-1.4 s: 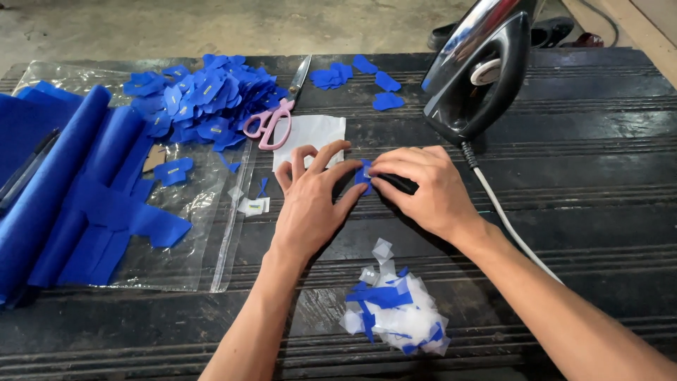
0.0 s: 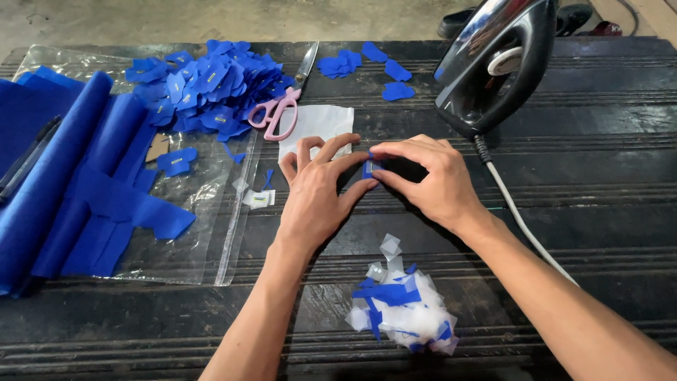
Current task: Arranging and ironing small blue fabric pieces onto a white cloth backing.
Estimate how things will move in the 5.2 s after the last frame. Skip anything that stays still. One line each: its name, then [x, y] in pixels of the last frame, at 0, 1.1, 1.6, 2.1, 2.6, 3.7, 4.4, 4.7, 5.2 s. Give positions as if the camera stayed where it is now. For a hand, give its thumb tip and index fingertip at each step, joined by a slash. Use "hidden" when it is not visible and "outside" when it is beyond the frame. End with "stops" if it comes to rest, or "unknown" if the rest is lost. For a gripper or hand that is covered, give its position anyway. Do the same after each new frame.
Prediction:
white square cloth: [316, 129] [316, 129] [316, 129] [316, 129] [319, 134] [375, 163] [376, 169] stops
left hand: [372, 183]/[368, 160] [373, 182]/[368, 158] [373, 184]/[367, 159] [372, 183]/[367, 159] [332, 164]/[334, 140] [351, 160]/[350, 146] [351, 167]/[348, 163] [346, 166]/[345, 163] [343, 166]/[346, 164]
right hand: [375, 173]/[373, 150] [377, 173]/[375, 153] [378, 173]/[375, 153] [376, 175]/[376, 150] [374, 176]/[374, 151] [395, 162]/[392, 163] [403, 171]/[403, 168] [402, 168]/[407, 166] [489, 91]/[510, 94]

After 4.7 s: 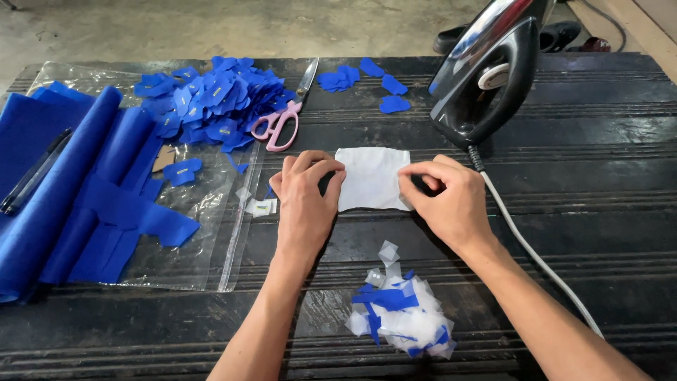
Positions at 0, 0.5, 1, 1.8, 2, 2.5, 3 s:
black and chrome clothes iron: [488, 72] [489, 72] [476, 60] [448, 187] [462, 191] [466, 202] [463, 205]
right hand: [398, 178]/[403, 176] [479, 105]/[498, 108] [483, 65]/[490, 73] [427, 143]/[462, 166] [424, 158]/[474, 145] [428, 175]/[474, 157] [424, 174]/[472, 159]

